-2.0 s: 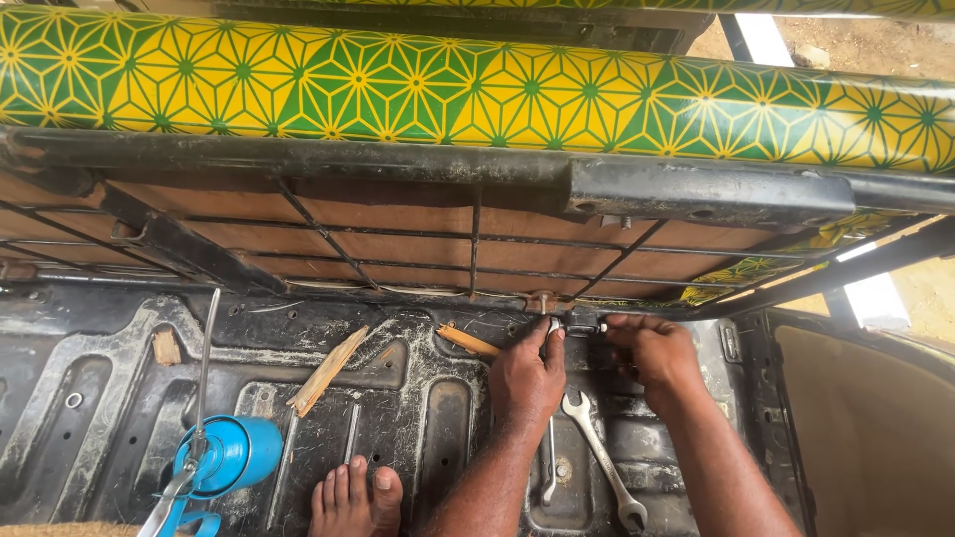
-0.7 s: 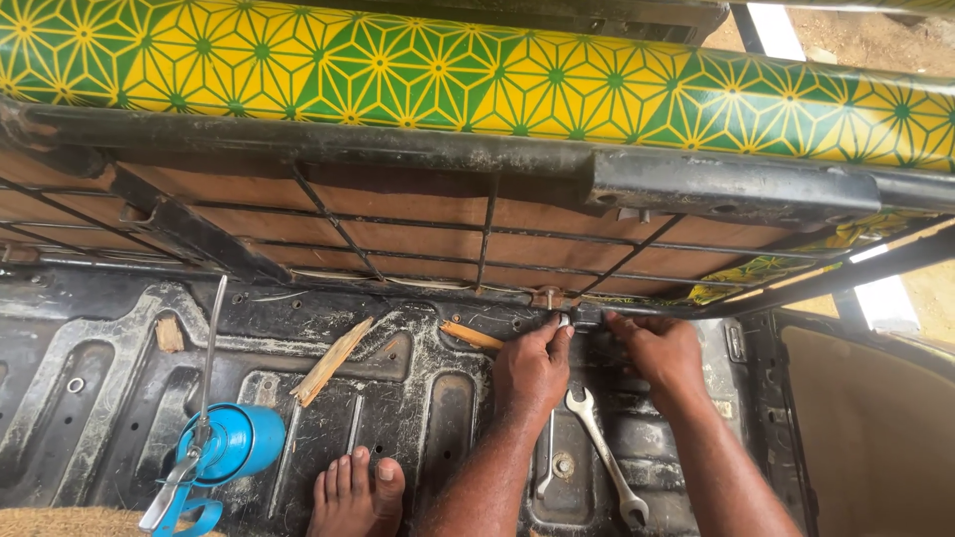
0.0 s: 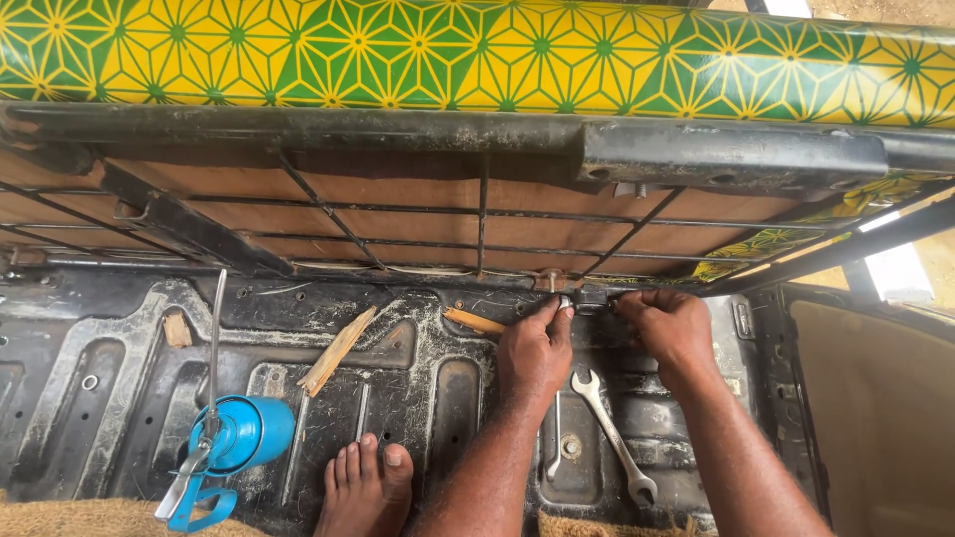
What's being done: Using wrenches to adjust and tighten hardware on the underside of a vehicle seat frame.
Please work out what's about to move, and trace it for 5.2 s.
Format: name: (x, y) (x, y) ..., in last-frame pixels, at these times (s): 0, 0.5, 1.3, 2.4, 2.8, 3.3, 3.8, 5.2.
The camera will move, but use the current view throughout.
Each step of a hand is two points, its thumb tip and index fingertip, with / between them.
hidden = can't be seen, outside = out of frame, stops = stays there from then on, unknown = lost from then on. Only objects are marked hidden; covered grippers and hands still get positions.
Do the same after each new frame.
slim combination wrench: (558, 400) (557, 402) (557, 403) (555, 402) (557, 403) (561, 407) (565, 392) (528, 450)
steel bolt: (609, 303) (607, 299) (606, 299) (607, 301) (611, 309) (619, 312) (630, 306) (616, 312)
left hand: (569, 308)/(561, 299) (571, 308)/(558, 300) (571, 308)/(557, 301) (572, 309)/(560, 300) (571, 308)/(559, 300) (564, 309)/(553, 300) (570, 392)/(562, 379) (389, 465)/(357, 451)
right hand: (624, 306)/(621, 306) (615, 302)/(617, 313) (619, 303)/(619, 308) (619, 303)/(626, 311) (618, 312)/(626, 313) (616, 319)/(626, 301) (644, 317)/(666, 304) (614, 294)/(612, 278)

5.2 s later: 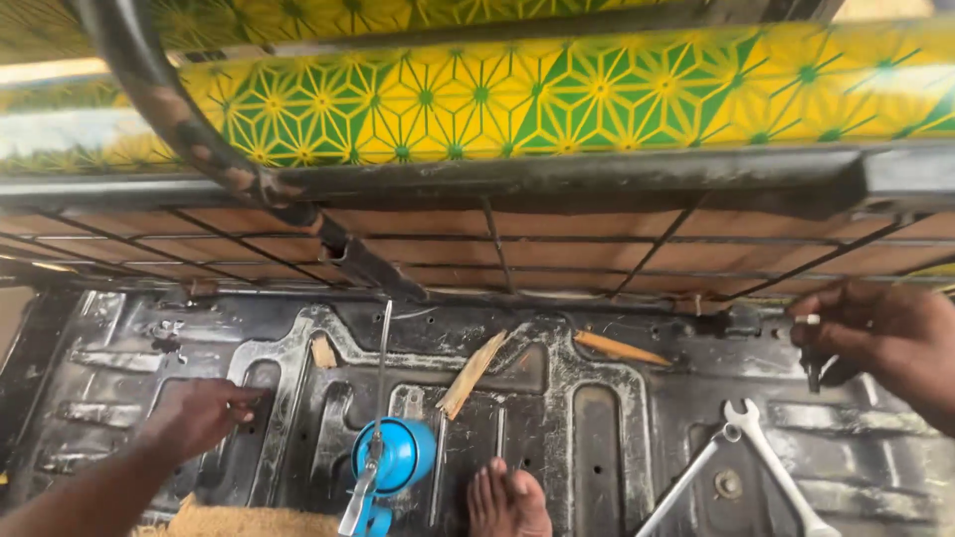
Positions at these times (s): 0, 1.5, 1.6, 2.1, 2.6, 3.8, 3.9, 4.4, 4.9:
steel bolt: (812, 355) (789, 409) (791, 411) (784, 399) (780, 398) (783, 382) (784, 382) (837, 379) (804, 424)
small metal washer: hidden hidden hidden hidden hidden (762, 375) (768, 376) (902, 394) hidden
left hand: (534, 492)/(512, 476) (518, 474)/(491, 441) (421, 488)/(414, 461) (370, 482)/(368, 472) (366, 464)/(376, 444) (757, 382)/(744, 362) (766, 389)/(756, 369) (909, 415)/(904, 345) (677, 463)/(692, 421)
right hand: (811, 335)/(802, 317) (784, 393)/(780, 381) (788, 389)/(783, 379) (789, 382)/(785, 367) (777, 381)/(772, 369) (823, 402)/(811, 385) (827, 401)/(815, 387) (873, 383)/(855, 381) (849, 426)/(820, 402)

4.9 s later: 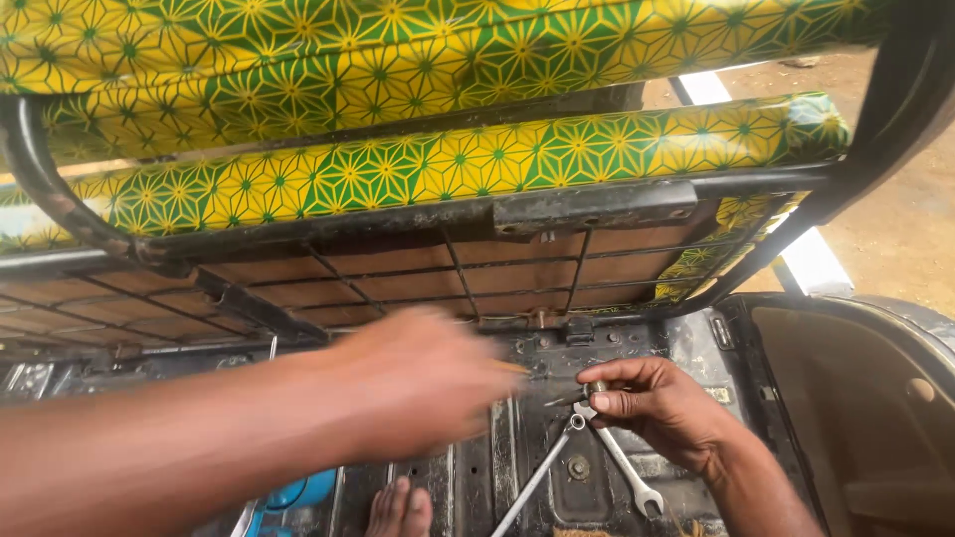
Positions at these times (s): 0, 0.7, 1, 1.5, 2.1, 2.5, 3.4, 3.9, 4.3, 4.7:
blue oil can: (298, 489) (286, 464) (244, 496) (433, 432) (439, 437) (440, 438) (435, 435) stops
steel bolt: (573, 397) (598, 351) (602, 343) (596, 344) (579, 339) (579, 340) (585, 336) (587, 334) (580, 334) (575, 337)
left hand: (484, 446)/(499, 410) (443, 515)/(446, 480) (440, 515)/(442, 478) (409, 430)/(408, 418) (403, 408)/(414, 403) (403, 409)/(414, 407) (397, 415)/(409, 410) (393, 416)/(405, 410) stops
right hand: (599, 392)/(586, 378) (606, 374)/(611, 367) (608, 356)/(601, 345) (604, 342)/(595, 343) (604, 328)/(589, 332) (601, 329)/(585, 333) (590, 340)/(579, 333) (590, 345)/(582, 334) (595, 345)/(579, 329) (591, 332)/(576, 335)

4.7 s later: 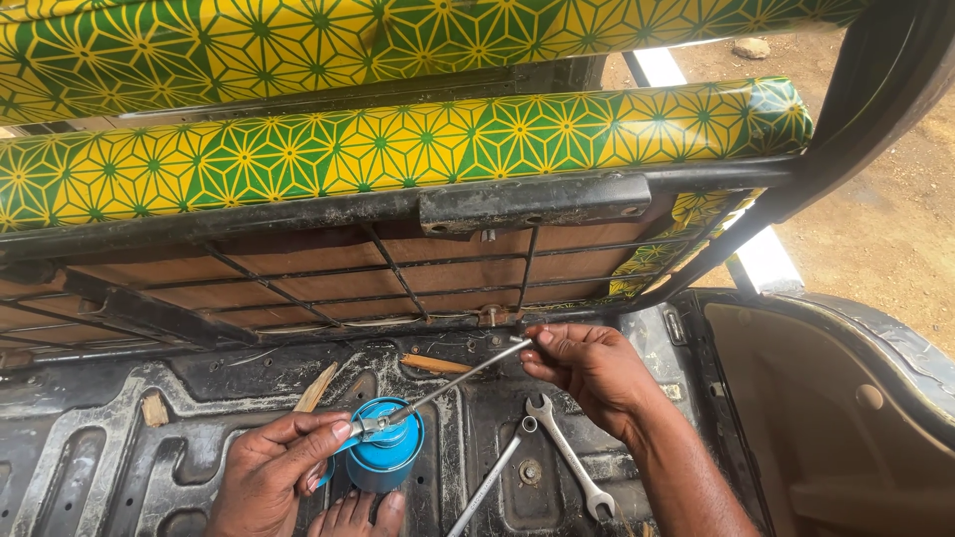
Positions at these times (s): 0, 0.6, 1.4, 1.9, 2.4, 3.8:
blue oil can: (382, 445) (386, 446) (184, 502) (194, 519) (193, 518) (185, 527)
steel bolt: (530, 342) (529, 342) (563, 342) (572, 334) (563, 335) (530, 340)
left hand: (333, 432)/(345, 424) (335, 431)/(350, 423) (394, 510)/(380, 490) (392, 508)/(375, 494) (392, 503)/(371, 496) (382, 532)/(384, 489)
right hand: (546, 334)/(531, 337) (543, 351)/(526, 334) (578, 347)/(575, 337) (576, 340)/(577, 320) (575, 328)/(575, 334) (577, 348)/(568, 340)

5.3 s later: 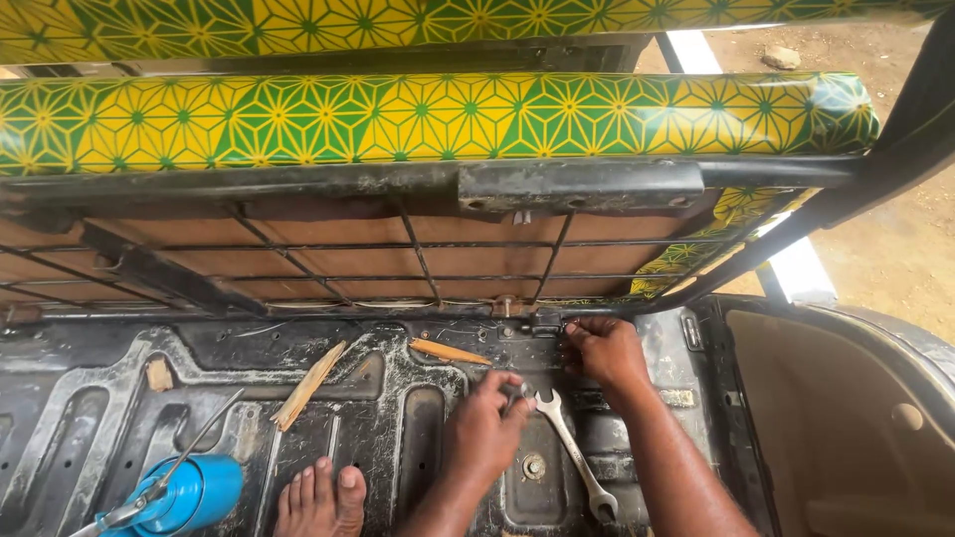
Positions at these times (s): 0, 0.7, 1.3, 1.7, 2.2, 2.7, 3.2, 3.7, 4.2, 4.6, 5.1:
slim combination wrench: (512, 403) (511, 337) (513, 418) (515, 415) stops
left hand: (532, 406)/(519, 390) (521, 335)/(515, 333) (523, 337)/(525, 334) (524, 336)/(523, 327) stops

